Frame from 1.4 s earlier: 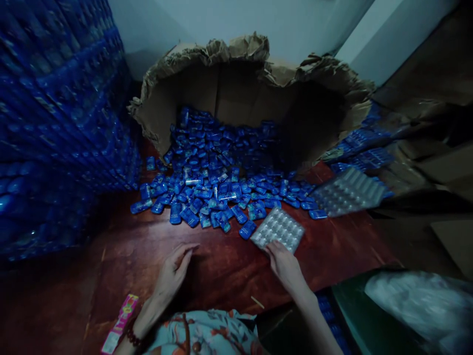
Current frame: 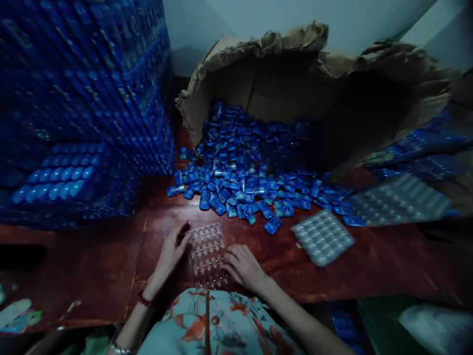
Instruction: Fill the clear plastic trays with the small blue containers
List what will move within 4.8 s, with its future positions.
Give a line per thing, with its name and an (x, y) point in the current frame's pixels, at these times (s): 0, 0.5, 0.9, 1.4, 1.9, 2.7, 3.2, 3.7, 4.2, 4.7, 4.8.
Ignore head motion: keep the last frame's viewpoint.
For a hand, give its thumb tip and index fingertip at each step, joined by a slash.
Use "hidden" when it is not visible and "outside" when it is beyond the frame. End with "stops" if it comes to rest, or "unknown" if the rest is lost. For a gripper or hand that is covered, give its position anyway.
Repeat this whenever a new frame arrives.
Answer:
clear plastic tray: (208, 254) (215, 249) (218, 246) (213, 250) stops
small blue container: hidden hidden hidden hidden hidden (201, 227) (212, 229) (209, 230) (204, 231) stops
small blue container: hidden hidden (251, 219) (257, 219) (236, 224) (229, 227) (226, 229) (223, 230) (219, 231) stops
small blue container: hidden hidden hidden hidden (213, 214) (213, 214) (213, 214) (213, 214) (214, 214) (197, 210) (194, 210)
small blue container: hidden hidden hidden hidden hidden hidden hidden hidden hidden (249, 218) (247, 229)
left hand: (191, 232)/(190, 223) (201, 249)/(198, 245) (215, 258)/(211, 241) (235, 208)/(231, 192) (233, 204)/(233, 193) (202, 229)/(205, 222) (202, 233)/(210, 227) (207, 229)/(214, 228) (211, 220)/(215, 208) (207, 213)/(212, 205) (197, 216)/(199, 205)
right hand: (222, 265)/(222, 259) (248, 215)/(249, 206) (249, 222)/(251, 211) (254, 220)/(253, 213) (242, 223)/(241, 216) (231, 231)/(228, 218) (230, 234)/(224, 229) (227, 235)/(222, 232) (239, 213)/(235, 210) (249, 223)/(248, 212) (256, 231)/(250, 219)

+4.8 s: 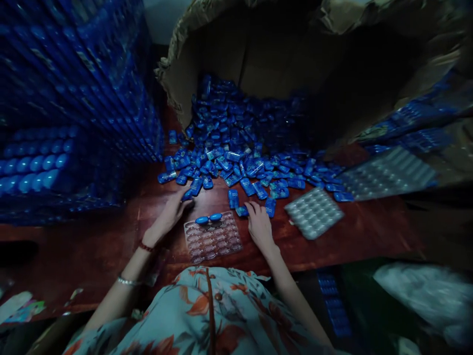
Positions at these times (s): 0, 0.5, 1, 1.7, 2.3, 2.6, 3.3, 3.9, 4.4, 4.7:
small blue container: (188, 195) (197, 232) (198, 226) (199, 218) (194, 215) stops
small blue container: (242, 211) (216, 223) (211, 225) (208, 217) stops
small blue container: hidden hidden hidden (193, 187) (176, 204) (185, 232) (188, 228) (192, 222) stops
small blue container: (234, 198) (234, 198) (234, 198) (234, 198) (244, 215) (216, 227) (208, 225) stops
small blue container: hidden hidden hidden hidden hidden hidden hidden hidden (183, 176) (166, 219)
small blue container: hidden hidden hidden hidden hidden hidden (205, 181) (203, 177) (246, 212) (222, 234)
left hand: (190, 201)/(192, 190) (194, 238)/(200, 229) (200, 233)/(210, 226) (196, 221)/(200, 206) (176, 210)/(176, 207) (178, 238)/(180, 232) (195, 233)/(204, 227) (191, 216)/(194, 210) (184, 181)/(184, 174) (165, 218)/(167, 213)
right hand: (250, 212)/(245, 201) (232, 226)/(224, 219) (219, 230)/(208, 223) (224, 214)/(221, 209) (242, 212)/(246, 206) (227, 232)/(221, 226) (211, 231)/(205, 225) (207, 186)/(201, 174) (246, 215)/(249, 207) (233, 242)/(221, 231)

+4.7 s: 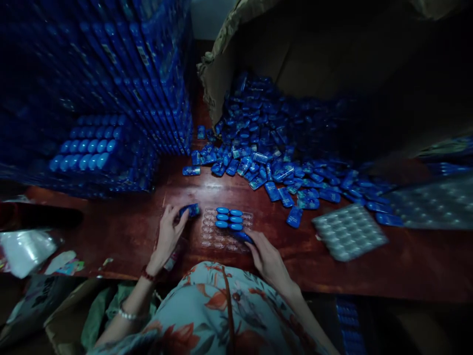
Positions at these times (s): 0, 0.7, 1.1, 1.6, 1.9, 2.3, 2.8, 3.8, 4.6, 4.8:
small blue container: (189, 211) (215, 232) (218, 221) (220, 206) stops
small blue container: (242, 236) hidden hidden (233, 209) stops
small blue container: (191, 171) (191, 171) (191, 171) (191, 171) (192, 172) (187, 225) (218, 231) hidden (219, 212) (219, 212)
small blue container: (295, 216) (295, 216) (295, 216) (289, 213) (273, 221) (243, 238) (236, 235) (232, 215) stops
small blue container: hidden hidden hidden hidden hidden hidden hidden hidden (264, 207) (264, 216)
small blue container: hidden hidden hidden hidden hidden hidden hidden (287, 192) (279, 228) (283, 227)
left hand: (189, 210)/(191, 205) (210, 241)/(219, 232) (215, 233)/(227, 227) (199, 186)/(196, 175) (195, 175)/(189, 172) (188, 225)/(184, 214) (212, 242)/(225, 230) (220, 222)/(227, 219) (264, 222)/(273, 212) (267, 229)/(274, 223)
right hand: (253, 246)/(242, 233) (241, 243)/(227, 232) (239, 236)/(225, 226) (281, 218)/(289, 204) (272, 229)/(272, 215) (252, 247)/(247, 237) (241, 243)/(228, 235) (277, 201)/(282, 187) (279, 238)/(286, 228) (281, 235)/(283, 231)

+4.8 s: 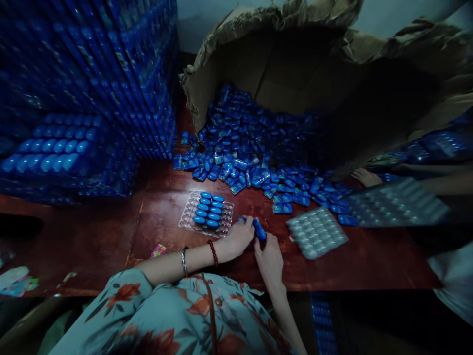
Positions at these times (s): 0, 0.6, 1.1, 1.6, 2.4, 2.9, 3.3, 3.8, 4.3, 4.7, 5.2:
small blue container: (242, 220) (240, 251) (168, 236) (176, 223) (182, 211) (176, 219) stops
small blue container: (259, 230) (257, 229) (213, 237) (198, 228) (196, 212) (192, 220) stops
small blue container: hidden hidden hidden hidden hidden (193, 172) (179, 181) (181, 189) (186, 188) (185, 191) (182, 192)
small blue container: hidden hidden hidden hidden hidden hidden (222, 175) (230, 186) (230, 187) (227, 197) (221, 196)
left hand: (245, 232)/(251, 227) (234, 253)/(238, 252) (176, 238)/(180, 238) (181, 233)/(189, 224) (190, 229)/(199, 217) (200, 177)/(200, 166) (179, 186)/(184, 180) (180, 192)/(186, 189) (181, 195)/(187, 197) (182, 192)/(189, 195) (189, 193)/(194, 197)
right hand: (257, 237)/(260, 234) (265, 237)/(265, 230) (231, 244)/(228, 241) (224, 243)/(210, 231) (213, 231)/(205, 218) (212, 173)/(204, 171) (225, 181)/(220, 173) (230, 189)/(229, 184) (231, 192)/(229, 186) (231, 199)/(231, 194) (226, 197)/(222, 198)

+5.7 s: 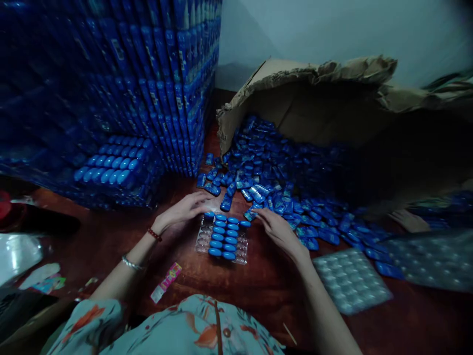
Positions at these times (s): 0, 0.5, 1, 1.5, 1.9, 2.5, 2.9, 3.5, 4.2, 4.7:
small blue container: (226, 203) (222, 197) (195, 223) (207, 222) (205, 222) stops
small blue container: (250, 216) (255, 217) (247, 231) (244, 228) (242, 228) (240, 232) stops
small blue container: hidden hidden (204, 193) (204, 193) (204, 193) (202, 190) (184, 203) (201, 230) stops
small blue container: hidden hidden (278, 232) (278, 232) (278, 232) (267, 241) (246, 238) (241, 237) (238, 241) (238, 241)
left hand: (212, 209)/(216, 200) (224, 201)/(225, 192) (192, 222)/(194, 214) (204, 227)/(210, 224) (206, 227)/(212, 229) (206, 201)/(207, 192) (179, 209)/(182, 198) (197, 237)/(208, 233) (225, 203)/(227, 204) (228, 198)/(233, 194)
right hand: (257, 218)/(249, 212) (257, 221)/(256, 216) (257, 239)/(249, 229) (250, 234)/(237, 225) (249, 236)/(243, 225) (261, 241)/(266, 237) (251, 241)/(247, 235) (251, 244)/(236, 234) (252, 200)/(252, 192) (263, 226)/(257, 212)

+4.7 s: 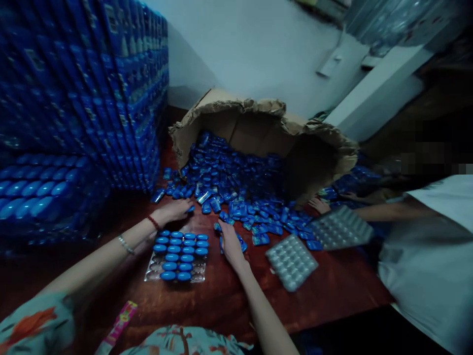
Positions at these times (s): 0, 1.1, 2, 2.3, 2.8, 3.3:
small blue container: (190, 209) (150, 262) (155, 262) stops
small blue container: (219, 228) (212, 265) (202, 263) stops
small blue container: hidden (157, 196) (157, 196) (157, 196) (157, 196) (151, 224)
small blue container: hidden (223, 249) (223, 249) (223, 249) (222, 245) (208, 271)
left hand: (189, 211)/(193, 207) (147, 264)/(153, 257) (148, 274)/(164, 264) (148, 275)/(164, 262) (162, 199)/(153, 194) (153, 231)/(153, 219)
right hand: (224, 233)/(218, 221) (217, 271)/(213, 264) (205, 267)/(194, 269) (205, 270)/(196, 258) (223, 251)/(225, 246) (208, 278)/(207, 265)

